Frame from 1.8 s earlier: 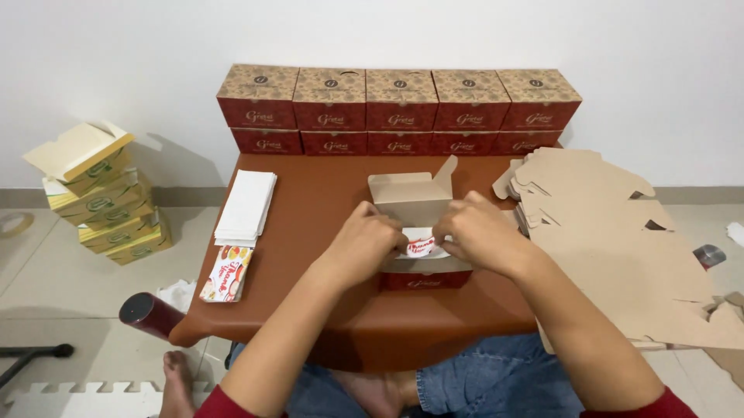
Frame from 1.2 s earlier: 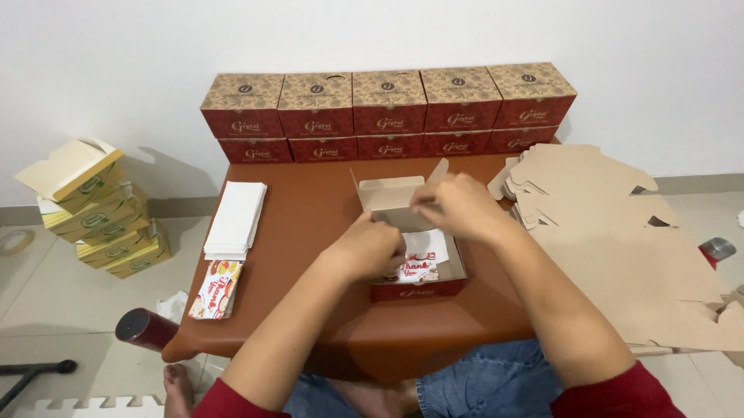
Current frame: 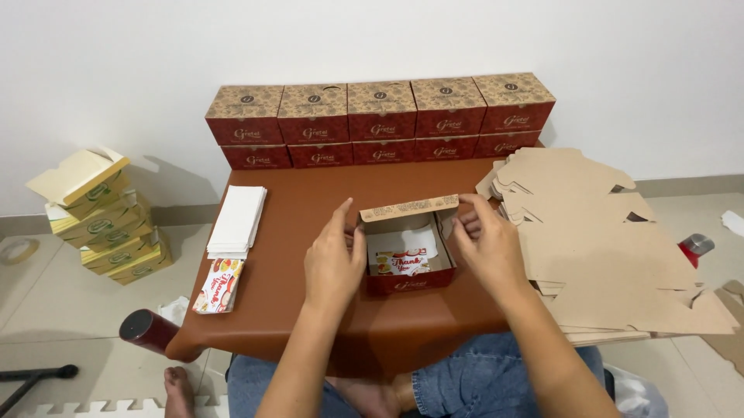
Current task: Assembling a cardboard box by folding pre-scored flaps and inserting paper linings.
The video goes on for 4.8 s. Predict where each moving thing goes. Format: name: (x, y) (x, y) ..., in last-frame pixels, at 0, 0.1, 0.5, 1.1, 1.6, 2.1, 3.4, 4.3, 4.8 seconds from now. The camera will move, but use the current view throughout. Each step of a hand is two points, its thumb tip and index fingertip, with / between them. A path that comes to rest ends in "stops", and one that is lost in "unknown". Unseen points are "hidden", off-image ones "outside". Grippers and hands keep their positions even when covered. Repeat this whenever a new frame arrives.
red and tan patterned box: (407, 250) (409, 249) (408, 246) (406, 241) (404, 241) (403, 243) (252, 102) (242, 96) (242, 96)
left hand: (357, 234)/(351, 202) (356, 241)/(349, 207) (365, 255)/(355, 212) (367, 268)/(369, 245) (365, 271)/(366, 258) (364, 271)/(365, 258) (198, 111)/(195, 99) (313, 217)/(300, 186) (430, 296)/(431, 264)
right hand: (456, 227)/(458, 201) (457, 231)/(457, 205) (458, 247)/(451, 216) (461, 253)/(450, 237) (453, 267)/(449, 253) (453, 266)/(447, 254) (276, 109)/(269, 100) (343, 221)/(343, 184) (465, 309)/(458, 288)

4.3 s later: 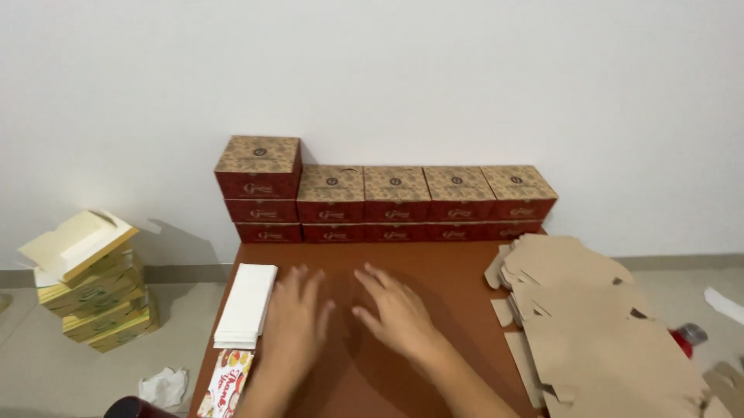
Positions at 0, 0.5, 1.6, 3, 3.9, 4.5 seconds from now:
flat die-cut cardboard box blank: (599, 331) (599, 331) (622, 330) (414, 341) (411, 341) (414, 373)
left hand: (327, 306)/(317, 274) (447, 398)/(448, 361) (548, 416)/(542, 363) (369, 386)/(365, 368) (362, 387)/(355, 367) (348, 416)/(349, 408)
right hand: (360, 313)/(360, 273) outside/(479, 394) (643, 367)/(642, 369) (458, 402)/(452, 372) outside/(421, 372) (504, 409)/(507, 379)

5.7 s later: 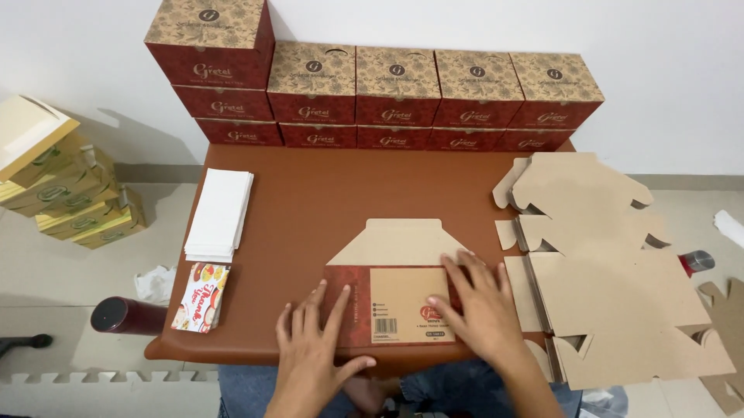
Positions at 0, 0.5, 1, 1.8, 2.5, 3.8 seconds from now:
flat die-cut cardboard box blank: (398, 290) (380, 285) (375, 281) (386, 284) (410, 285) (372, 287)
left hand: (376, 362)/(345, 289) (345, 282)/(333, 251) (378, 292)/(352, 255) (384, 302)/(391, 270) (366, 325)/(362, 296) (370, 338)/(355, 295)
right hand: (428, 297)/(446, 256) (403, 346)/(419, 309) (404, 316)/(426, 265) (444, 305)/(455, 274) (512, 290)/(530, 260) (412, 331)/(409, 276)

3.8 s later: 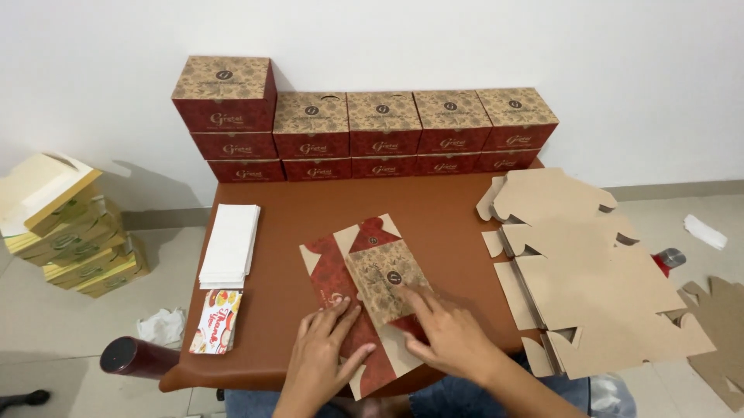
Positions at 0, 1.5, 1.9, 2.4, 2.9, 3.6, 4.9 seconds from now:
flat die-cut cardboard box blank: (370, 298) (391, 274) (392, 276) (393, 273) (393, 272) (389, 271) (367, 273)
left hand: (372, 347)/(355, 308) (399, 376)/(400, 348) (419, 366)/(401, 347) (421, 338)/(399, 299) (426, 337)/(417, 303) (422, 336)/(409, 300) (425, 343)/(408, 299)
right hand: (411, 336)/(403, 284) (470, 367)/(460, 357) (469, 371)/(469, 356) (446, 340)/(448, 327) (454, 342)/(455, 307) (466, 334)/(482, 305) (424, 276)/(420, 251)

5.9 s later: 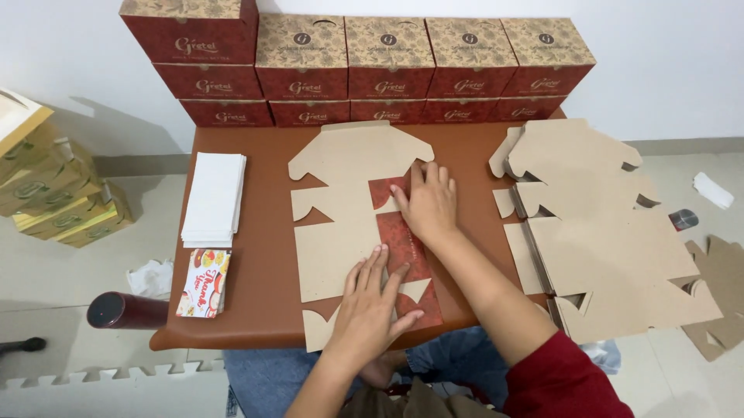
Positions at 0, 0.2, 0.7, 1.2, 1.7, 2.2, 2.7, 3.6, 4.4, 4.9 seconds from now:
flat die-cut cardboard box blank: (362, 237) (361, 237) (362, 236) (362, 234) (410, 228) (408, 233) (412, 236) (418, 229) (422, 225) (422, 225)
left hand: (421, 312)/(403, 264) (423, 311)/(403, 264) (421, 316)/(425, 278) (420, 327)/(440, 296) (463, 329)/(480, 298) (457, 336)/(459, 305) (374, 336)/(370, 321) (391, 302)/(380, 271) (400, 250)/(390, 219) (403, 252)/(388, 205)
right hand: (395, 186)/(415, 165) (395, 189)/(403, 161) (369, 157)/(383, 132) (373, 161)/(386, 137) (429, 159)/(440, 138) (436, 266)/(446, 227) (444, 292)/(449, 248) (437, 296)/(437, 249) (416, 316)/(416, 266) (416, 314)/(416, 266)

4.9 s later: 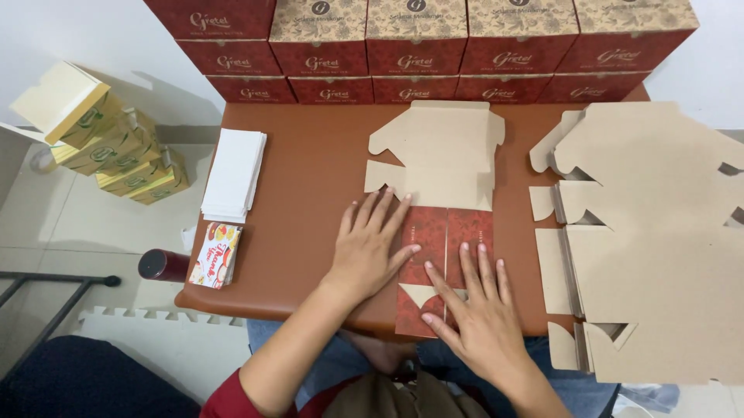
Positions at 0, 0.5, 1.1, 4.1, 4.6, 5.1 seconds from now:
left hand: (419, 247)/(407, 195) (396, 223)/(362, 187) (392, 210)/(396, 183) (423, 165)/(426, 135) stops

